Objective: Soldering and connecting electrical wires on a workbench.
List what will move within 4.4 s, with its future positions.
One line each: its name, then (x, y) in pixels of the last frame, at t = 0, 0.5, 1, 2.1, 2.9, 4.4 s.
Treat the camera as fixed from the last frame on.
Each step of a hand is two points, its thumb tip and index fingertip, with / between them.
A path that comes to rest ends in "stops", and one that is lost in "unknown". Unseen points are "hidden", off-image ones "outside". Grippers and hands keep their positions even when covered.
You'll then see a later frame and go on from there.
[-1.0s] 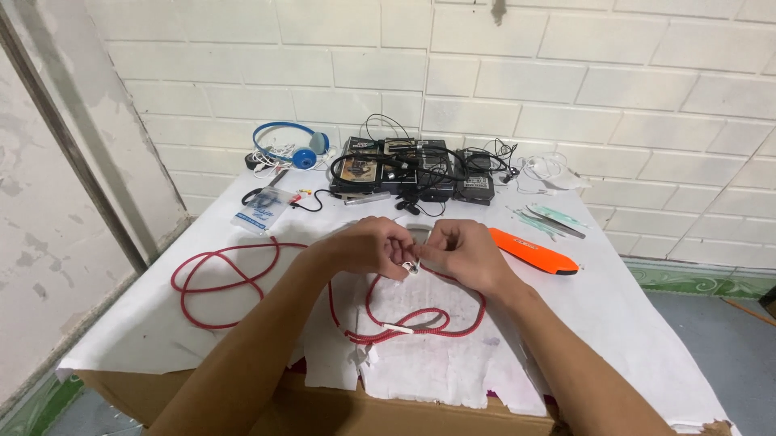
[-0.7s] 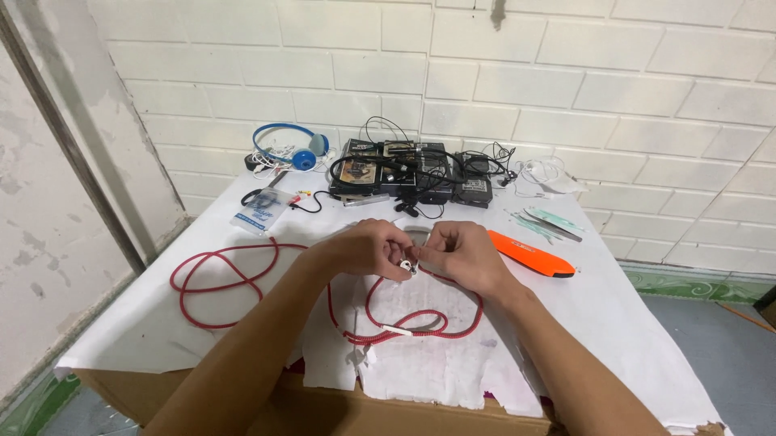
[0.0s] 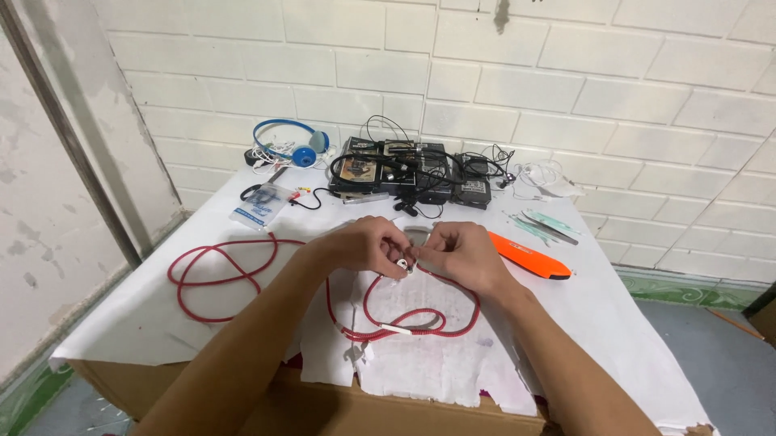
right hand: (417, 255)/(425, 259) (412, 256)/(419, 259) (408, 260)/(409, 253) (415, 255)/(411, 247) (417, 257)/(413, 252) (419, 250)/(417, 244)

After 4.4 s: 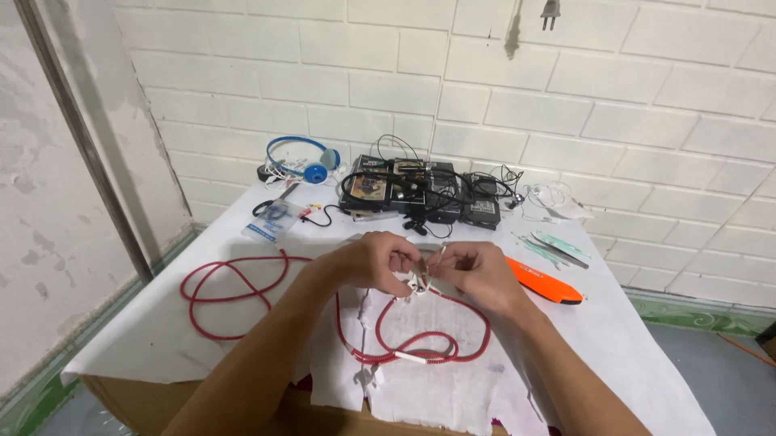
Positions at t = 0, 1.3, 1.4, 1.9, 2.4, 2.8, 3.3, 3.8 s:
red corded earphones with white earbuds: (409, 355) (412, 352) (409, 344) stops
thin white cotton swab: (439, 256) (449, 246) (450, 241) (455, 230) stops
left hand: (409, 293)/(413, 272) (423, 274)/(429, 262) (424, 257)/(427, 244) (422, 242)/(424, 218) (423, 241)/(423, 208) (431, 256)/(432, 206) (429, 258)/(418, 184) (428, 257)/(421, 186)
right hand: (430, 272)/(428, 266) (445, 250)/(443, 245) (454, 238)/(452, 235) (455, 235)/(453, 224) (453, 234)/(452, 224) (457, 231)/(456, 223) (452, 239)/(451, 229) (451, 241)/(451, 232)

